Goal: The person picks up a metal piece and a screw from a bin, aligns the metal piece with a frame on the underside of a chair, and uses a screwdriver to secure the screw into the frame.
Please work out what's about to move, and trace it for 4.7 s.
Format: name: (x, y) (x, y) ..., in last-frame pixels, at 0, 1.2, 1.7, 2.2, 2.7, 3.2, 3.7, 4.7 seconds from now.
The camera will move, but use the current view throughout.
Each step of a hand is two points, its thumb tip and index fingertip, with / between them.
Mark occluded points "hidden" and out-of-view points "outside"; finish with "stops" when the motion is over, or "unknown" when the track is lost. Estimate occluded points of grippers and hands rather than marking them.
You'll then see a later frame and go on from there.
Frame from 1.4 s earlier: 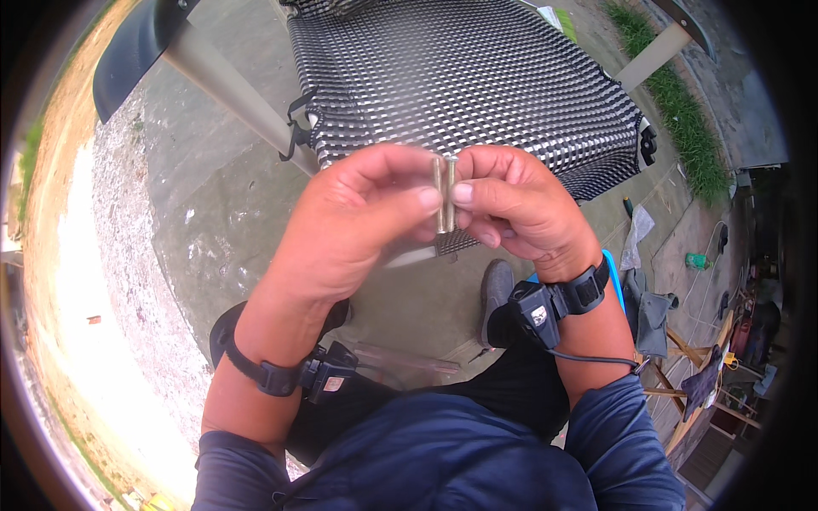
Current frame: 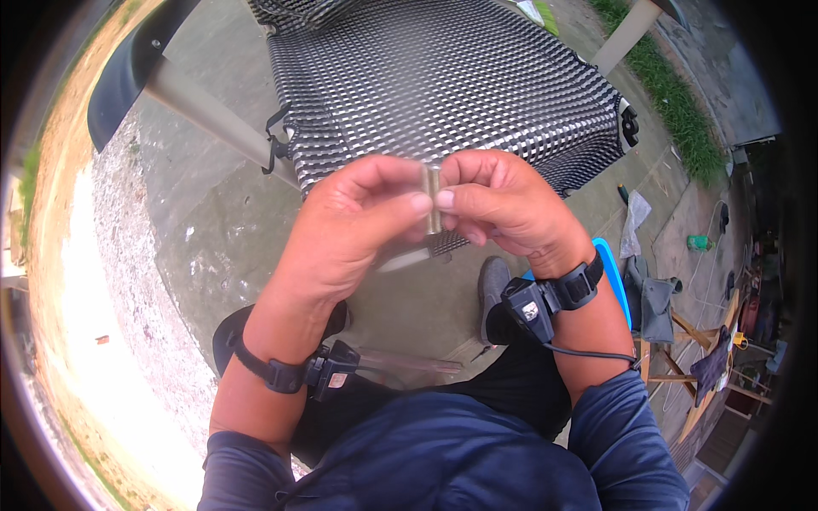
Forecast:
long brass-colored bolt: (427, 197) (469, 190) (293, 160) (288, 174) (311, 177) (315, 171) stops
metal bolt: (436, 197) (480, 188) (470, 176) (384, 168) (384, 167) (392, 170) stops
left hand: (423, 195)/(428, 176) (463, 225)/(454, 196) (279, 174)/(281, 162) (277, 184)/(266, 180) (301, 172)/(286, 171) (304, 168)/(295, 175) stops
right hand: (443, 195)/(441, 203) (474, 198)/(462, 189) (470, 174)/(462, 176) (387, 162)/(384, 169) (385, 164)/(383, 170) (392, 165)/(391, 173) stops

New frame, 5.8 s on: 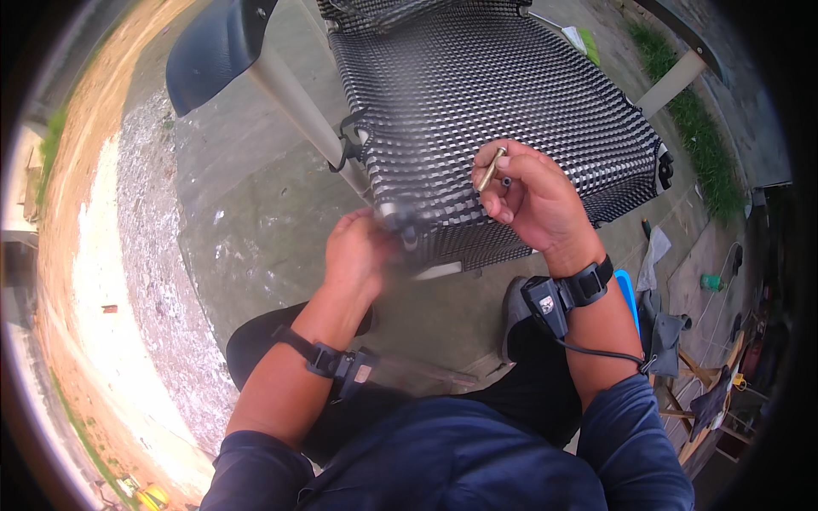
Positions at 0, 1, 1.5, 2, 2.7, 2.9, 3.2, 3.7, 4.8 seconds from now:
long brass-colored bolt: hidden (361, 211) (365, 199) (434, 203) (586, 215) (583, 222) (572, 243) (458, 336) (440, 325)
metal bolt: (491, 170) (482, 167) (442, 169) (492, 178) (557, 193) (557, 194) (551, 198) (437, 312) hidden
left hand: (372, 217)/(376, 207) (345, 197)/(342, 187) (359, 190)/(347, 179) (452, 208)/(437, 187) (285, 137)/(319, 123) (245, 138)/(280, 121) (221, 142)/(249, 126) (206, 156)/(225, 141) (219, 167)/(240, 154)
right hand: (503, 158)/(479, 160) (497, 172)/(467, 157) (474, 187)/(453, 184) (491, 213)/(470, 215) (585, 220)/(577, 211) (585, 220)/(575, 211) (585, 207)/(568, 214) (455, 322)/(453, 326) (435, 317)/(441, 320)

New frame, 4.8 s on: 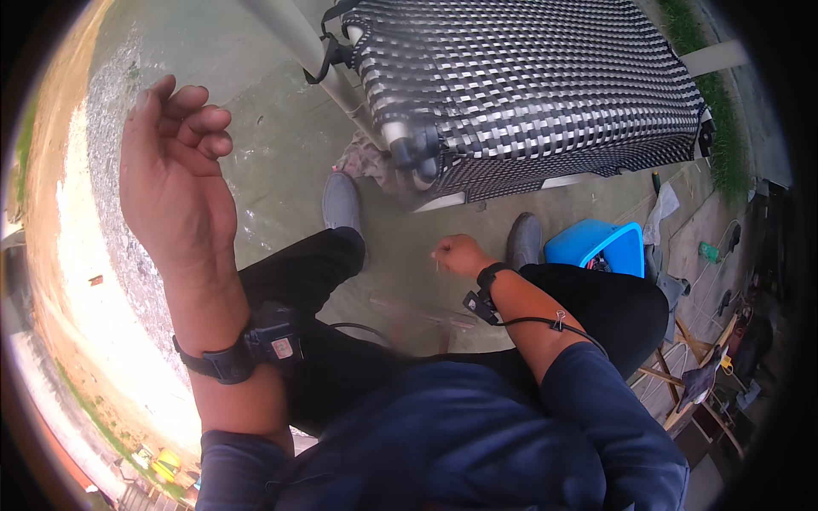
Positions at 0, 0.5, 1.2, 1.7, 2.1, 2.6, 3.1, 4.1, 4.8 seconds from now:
long brass-colored bolt: (438, 264) (436, 269) (432, 280) hidden hidden hidden hidden hidden hidden
stars-and-stripes screwdriver: hidden hidden (513, 293) (513, 293) (513, 293) (513, 293) (516, 288) hidden (631, 332)
left hand: (148, 103)/(179, 80) (198, 78)/(220, 64) (304, 51)/(302, 51) (413, 107)/(390, 81) (566, 163)/(535, 125) (562, 185)/(546, 163) (543, 211)/(532, 201) (546, 226)/(537, 223) (655, 348)/(649, 303)
right hand: (433, 256)/(440, 259) (425, 266)/(424, 270) (590, 215)/(582, 210) (621, 388)/(618, 381) (528, 387)/(525, 383) (505, 306)/(505, 293) (505, 298)/(501, 291) (495, 286)/(494, 281) (613, 342)/(633, 326)

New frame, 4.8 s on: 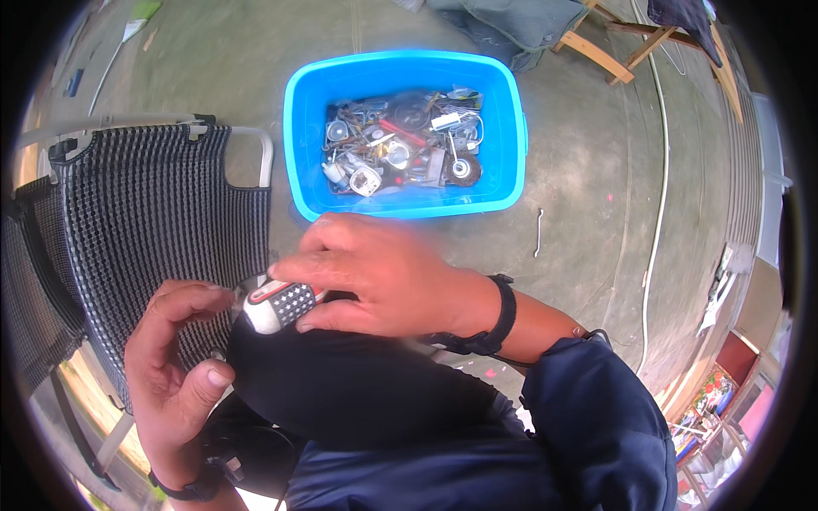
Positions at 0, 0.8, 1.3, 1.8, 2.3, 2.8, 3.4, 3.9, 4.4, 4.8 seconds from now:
stars-and-stripes screwdriver: (286, 303) (177, 304) (195, 330) (180, 358) (151, 480) (152, 491) (144, 459) (147, 454) stops
small silver wrench: (538, 233) (539, 226) (515, 236) (499, 245) (201, 476) (186, 449) (169, 394) (177, 412) (167, 409) (166, 385)
left hand: (233, 366)/(209, 291) (136, 337)/(142, 320) (162, 360)/(165, 347) (158, 389)/(159, 373) (161, 503)/(152, 483) (170, 504)/(160, 492) (158, 473)/(152, 461) (159, 467)/(155, 455) unknown
right hand: (316, 323)/(292, 279) (531, 234)/(545, 227) (507, 243)/(514, 241) (500, 252)/(504, 226) (316, 432)/(220, 317) (192, 440)/(186, 426) (169, 379)/(165, 368) (170, 392)/(164, 380) (177, 400)/(180, 394) (179, 379)/(181, 368)

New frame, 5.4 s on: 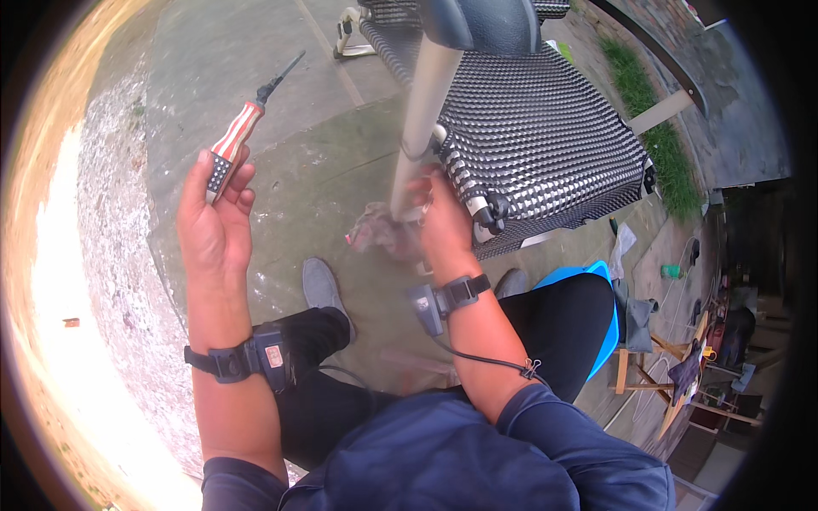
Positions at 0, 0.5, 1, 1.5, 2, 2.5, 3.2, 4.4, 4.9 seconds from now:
stars-and-stripes screwdriver: (243, 125) (239, 130) (233, 134) (229, 134) (228, 133) (235, 134) (248, 137) (338, 176) (336, 176)
small silver wrench: hidden hidden (441, 192) (438, 191) (444, 188) (463, 188) (456, 184) stops
left hand: (203, 154)/(226, 144) (201, 160)/(221, 150) (196, 163)/(218, 153) (192, 163)/(212, 154) (192, 162)/(211, 153) (198, 160)/(217, 150) (218, 161)/(227, 153) (304, 171)/(300, 179) (299, 176)/(298, 180)
right hand: (435, 176)/(423, 173) (445, 164)/(434, 164) (448, 167)/(446, 159) (450, 157)/(456, 144) (457, 161)/(454, 151) (466, 167)/(468, 157) (460, 167)/(465, 154) (471, 155)/(471, 148) (469, 157)/(469, 149)

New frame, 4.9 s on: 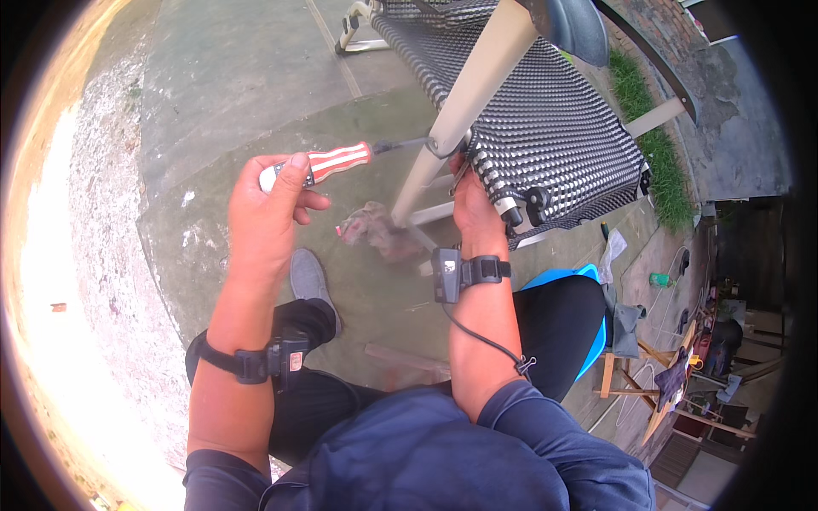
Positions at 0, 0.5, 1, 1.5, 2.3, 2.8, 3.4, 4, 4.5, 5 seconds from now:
stars-and-stripes screwdriver: (340, 160) (341, 164) (344, 168) (346, 171) (343, 164) (345, 166) (350, 174) (344, 167) stops
left hand: (303, 156)/(300, 162) (303, 159)/(302, 167) (306, 169)/(302, 166) (315, 176)/(305, 173) (306, 166)/(300, 159) (309, 170)/(304, 168) (309, 179)/(307, 181) (304, 171)/(300, 159) (301, 168)/(300, 160) (309, 173)/(304, 171)

